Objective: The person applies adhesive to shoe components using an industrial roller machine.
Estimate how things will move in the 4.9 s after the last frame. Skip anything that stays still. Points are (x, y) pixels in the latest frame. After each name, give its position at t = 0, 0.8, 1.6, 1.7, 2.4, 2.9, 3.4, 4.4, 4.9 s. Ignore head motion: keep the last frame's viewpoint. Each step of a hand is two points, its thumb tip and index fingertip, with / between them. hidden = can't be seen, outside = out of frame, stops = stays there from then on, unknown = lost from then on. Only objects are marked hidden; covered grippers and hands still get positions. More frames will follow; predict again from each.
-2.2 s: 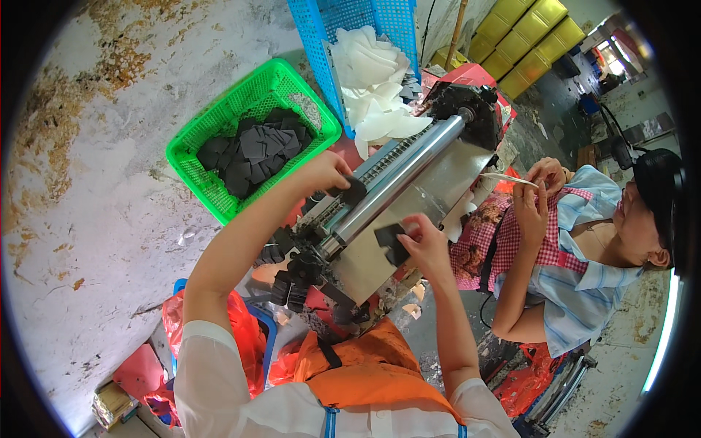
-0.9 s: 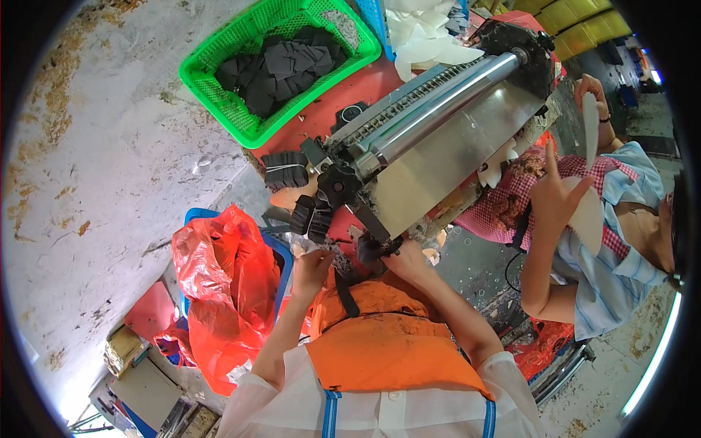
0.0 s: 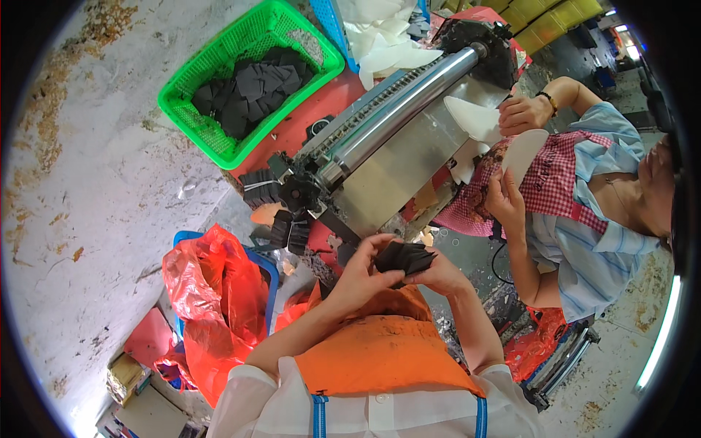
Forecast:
stack of black shoe pieces: (403, 258) (403, 186) (440, 177) (420, 202) (413, 188) (411, 164) (395, 184) (422, 210) (422, 208)
bunch of black shoe pieces: hidden (357, 127) (380, 125) (378, 127) (369, 121) (350, 98) (355, 125) (225, 88) hidden
left hand: (396, 280)/(391, 250) (351, 137)/(365, 116) (375, 122)/(378, 120) (373, 128)/(378, 122) (367, 122)/(373, 117) (340, 99)/(352, 84) (341, 128)/(351, 114) (241, 93)/(216, 79) (372, 141)/(377, 128)
right hand: (405, 281)/(397, 258) (411, 193)/(406, 169) (426, 195)/(423, 169) (430, 217)/(420, 187) (428, 200)/(427, 181) (418, 182)/(411, 146) (411, 198)/(397, 150) (436, 226)/(435, 190) (436, 222)/(431, 189)

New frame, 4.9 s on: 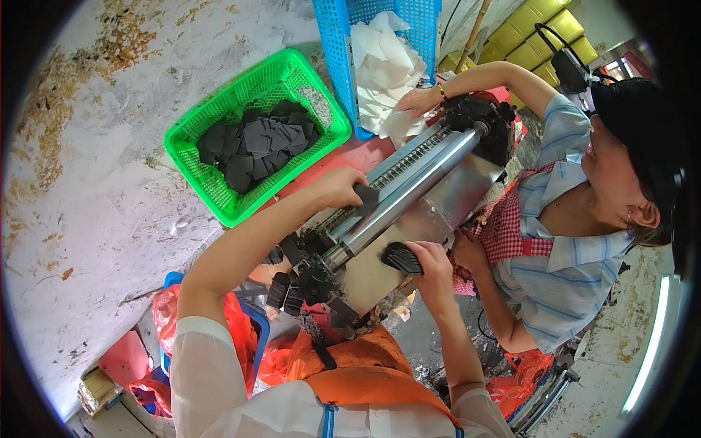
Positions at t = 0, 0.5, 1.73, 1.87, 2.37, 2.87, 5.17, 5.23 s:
stack of black shoe pieces: (402, 258) (418, 246) (395, 257) (400, 247) (417, 253) (403, 254) (417, 234) (410, 247)
bunch of black shoe pieces: (365, 198) (370, 204) (349, 185) (361, 203) (367, 192) (353, 192) (365, 199) (362, 197)
left hand: (361, 201)/(365, 188) (371, 202)/(375, 196) (347, 183)/(356, 174) (361, 201)/(371, 195) (363, 189)/(371, 180) (344, 194)/(353, 183) (365, 194)/(368, 189) (362, 194)/(364, 188)
right hand: (413, 268)/(410, 243) (407, 258)/(413, 237) (403, 259)/(403, 244) (404, 254)/(409, 240) (407, 257)/(415, 242) (416, 261)/(414, 244) (411, 241)/(422, 232) (408, 248)/(417, 236)

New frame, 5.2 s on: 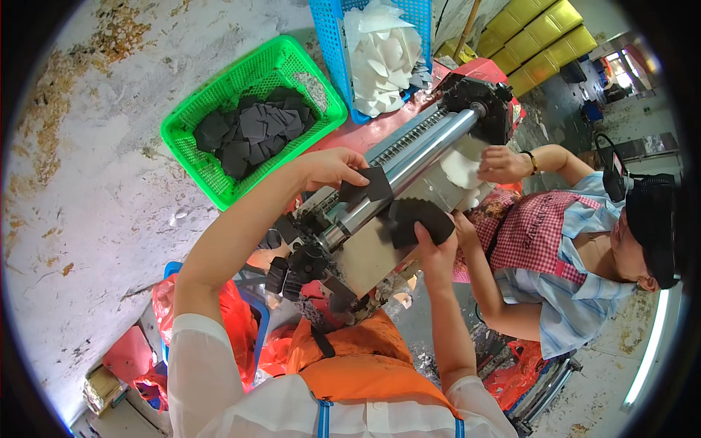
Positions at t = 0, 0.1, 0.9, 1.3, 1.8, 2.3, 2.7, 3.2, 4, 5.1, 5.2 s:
stack of black shoe pieces: (419, 222) (412, 235) (414, 230) (404, 241) (404, 249) (392, 236) (398, 237) (401, 242) (416, 218) (400, 239) (398, 240)
bunch of black shoe pieces: hidden hidden hidden hidden hidden hidden hidden (356, 149) (377, 177) (226, 115) hidden
left hand: (365, 181)/(368, 175) (363, 180)/(365, 175) (351, 169)/(359, 156) (249, 136)/(237, 113) (365, 194)/(372, 179) (368, 189)/(368, 175) (371, 184)/(371, 174) (356, 152)/(357, 141) (370, 174)/(378, 166) (234, 123)/(206, 108) (235, 130)/(204, 107)
right hand: (414, 229)/(425, 220) (410, 237)/(420, 224) (409, 232)/(417, 220) (415, 248)/(416, 229) (408, 252)/(408, 236) (409, 239)/(407, 222) (416, 241)/(411, 225) (418, 250)/(410, 235) (431, 240)/(429, 221) (412, 241)/(411, 225) (415, 238)/(412, 225)

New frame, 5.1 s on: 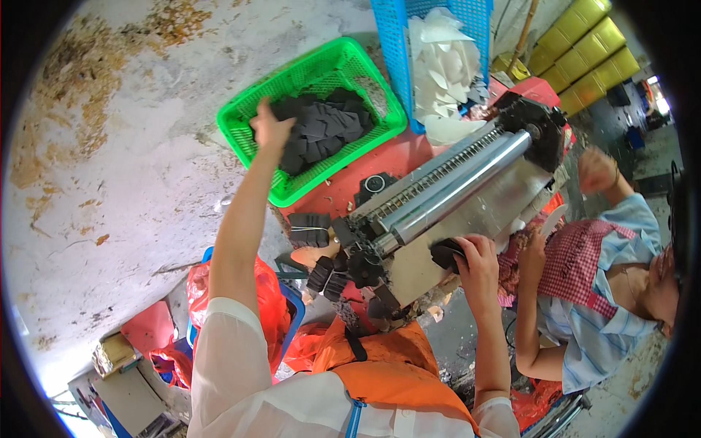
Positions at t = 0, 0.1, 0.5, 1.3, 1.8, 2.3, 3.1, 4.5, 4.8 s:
bunch of black shoe pieces: hidden hidden (421, 190) (420, 191) (419, 183) (361, 135) hidden hidden hidden
left hand: (292, 119)/(265, 101) (293, 126)/(263, 100) (415, 200)/(424, 189) (417, 194)/(426, 181) (417, 186)/(427, 171) (354, 138)/(350, 117) (338, 301)/(338, 300) (324, 262)/(321, 248) (352, 311)/(354, 303)
right hand: (458, 257)/(460, 241) (462, 255)/(462, 242) (457, 264)/(452, 244) (453, 262)/(451, 247) (465, 265)/(470, 245) (410, 213)/(411, 198) (398, 330)/(401, 316) (387, 314)/(386, 303) (398, 322)/(398, 308)

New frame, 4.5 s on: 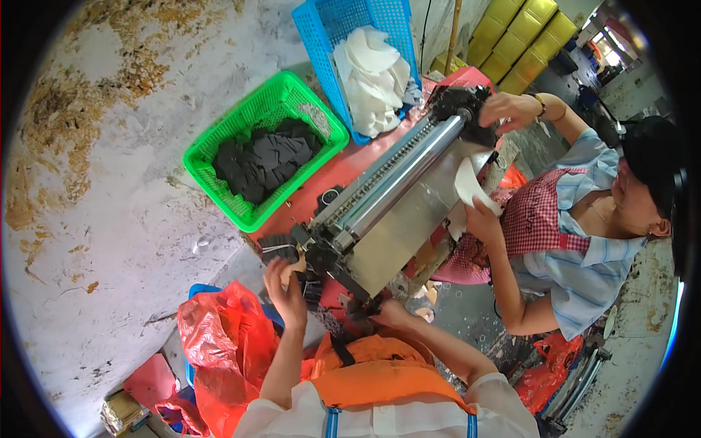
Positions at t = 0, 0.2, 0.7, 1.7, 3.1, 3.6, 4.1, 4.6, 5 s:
stack of black shoe pieces: (363, 308) (364, 314) (393, 323) (394, 243) (414, 231) (405, 248) (399, 240) (397, 232) (411, 232)
bunch of black shoe pieces: hidden hidden hidden hidden (364, 172) (346, 166) (359, 193) (354, 170) (329, 156)
left hand: (296, 273)/(290, 261) (332, 317)/(333, 308) (378, 332)/(381, 320) (338, 200)/(338, 196) (360, 177)/(366, 164) (342, 163)/(348, 147) (359, 190)/(364, 178) (355, 172)/(357, 160) (323, 155)/(324, 142)
right hand: (371, 317)/(367, 307) (381, 321)/(378, 307) (389, 333)/(386, 318) (412, 249)/(405, 229) (406, 244)/(403, 224) (415, 256)/(405, 232) (412, 244)/(402, 225) (408, 237)/(403, 219) (415, 236)/(411, 220)

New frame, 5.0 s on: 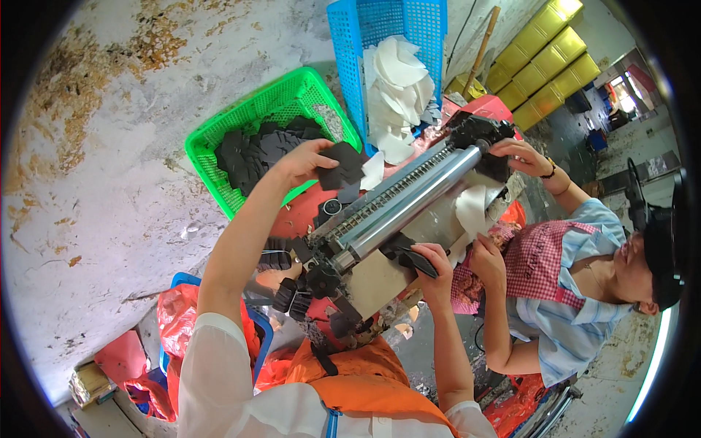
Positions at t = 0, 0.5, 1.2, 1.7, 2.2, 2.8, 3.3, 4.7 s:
stack of black shoe pieces: (414, 261) (411, 265) (409, 262) (407, 252) (401, 266) (419, 265) (407, 276) (405, 258)
bunch of black shoe pieces: hidden hidden hidden (367, 208) (366, 190) (375, 203) (368, 213) (377, 200)
left hand: (334, 163)/(337, 149) (345, 191)/(354, 187) (324, 200)/(336, 182) (374, 200)/(376, 195) (365, 180)/(369, 173) (373, 198)/(379, 189) (363, 210)/(371, 197) (372, 203)/(382, 191)
right hand: (415, 263)/(415, 247) (417, 276)/(415, 258) (413, 268)/(411, 251) (408, 258)/(411, 243) (408, 266)/(407, 249) (409, 270)/(412, 252) (413, 277)/(414, 262) (406, 271)/(402, 251)

